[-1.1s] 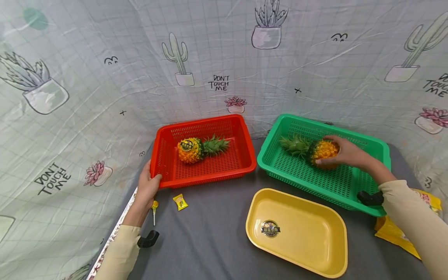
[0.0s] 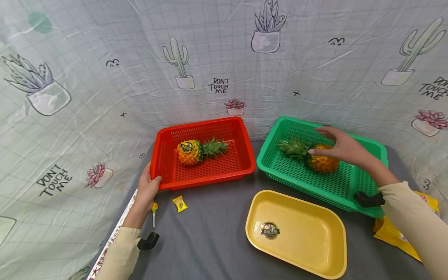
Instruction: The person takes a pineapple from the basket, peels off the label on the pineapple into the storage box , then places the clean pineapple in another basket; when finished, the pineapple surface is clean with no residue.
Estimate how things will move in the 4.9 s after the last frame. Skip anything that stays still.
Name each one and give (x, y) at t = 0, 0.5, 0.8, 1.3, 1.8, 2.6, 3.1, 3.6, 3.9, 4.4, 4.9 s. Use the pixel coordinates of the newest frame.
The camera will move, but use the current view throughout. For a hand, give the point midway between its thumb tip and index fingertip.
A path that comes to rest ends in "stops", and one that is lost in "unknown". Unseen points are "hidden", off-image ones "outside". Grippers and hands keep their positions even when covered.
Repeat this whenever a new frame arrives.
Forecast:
right hand: (312, 141) (290, 143) (276, 147) (250, 145) (227, 138) (204, 140) (199, 145) (195, 149) (194, 150) (192, 151) (193, 154)

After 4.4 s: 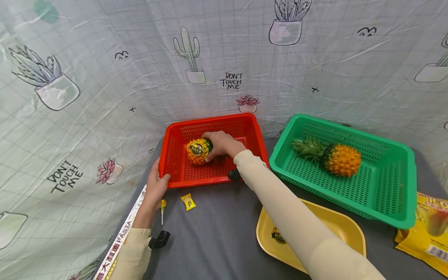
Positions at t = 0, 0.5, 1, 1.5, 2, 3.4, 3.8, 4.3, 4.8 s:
yellow-orange pineapple with green crown: (205, 151) (206, 152) (205, 145) (206, 140) (204, 140) (202, 199) (205, 208) (209, 215) (211, 221)
round black and gold label: (197, 149) (197, 149) (196, 144) (198, 140) (197, 140) (192, 205) (198, 216) (203, 222) (204, 228)
right hand: (201, 149) (203, 152) (204, 145) (205, 142) (205, 142) (201, 198) (205, 208) (209, 214) (211, 220)

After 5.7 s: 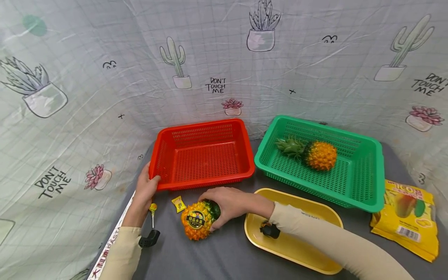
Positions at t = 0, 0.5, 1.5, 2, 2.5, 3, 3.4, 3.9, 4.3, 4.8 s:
left hand: (154, 168) (153, 169) (153, 187) (181, 203) (193, 212) (197, 216) stops

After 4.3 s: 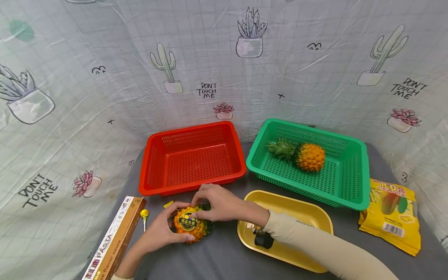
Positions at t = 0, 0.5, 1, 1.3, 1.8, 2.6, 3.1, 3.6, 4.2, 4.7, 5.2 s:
round black and gold label: (188, 222) (189, 222) (189, 222) (189, 222) (189, 222) (207, 218) (224, 216) (242, 215) (262, 218) (276, 228) (285, 235)
right hand: (191, 214) (193, 218) (192, 217) (191, 217) (192, 216) (209, 213) (224, 210) (242, 210) (261, 212) (275, 222) (281, 228)

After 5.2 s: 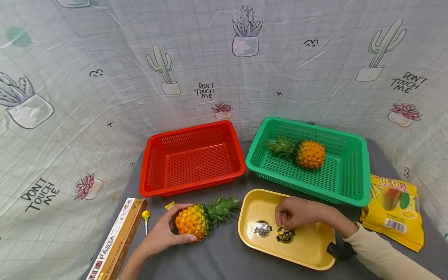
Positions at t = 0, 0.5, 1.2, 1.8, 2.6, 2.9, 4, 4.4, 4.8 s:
right hand: (281, 227) (280, 227) (275, 224) (246, 214) (210, 213) (205, 215) (202, 219) stops

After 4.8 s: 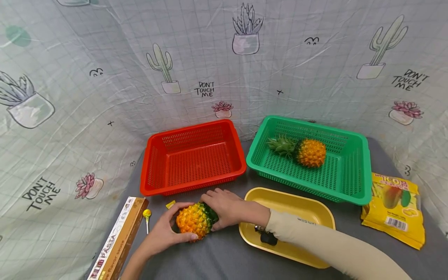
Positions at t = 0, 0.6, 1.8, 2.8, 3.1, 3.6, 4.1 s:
left hand: (193, 219) (192, 219) (140, 175) (148, 177) stops

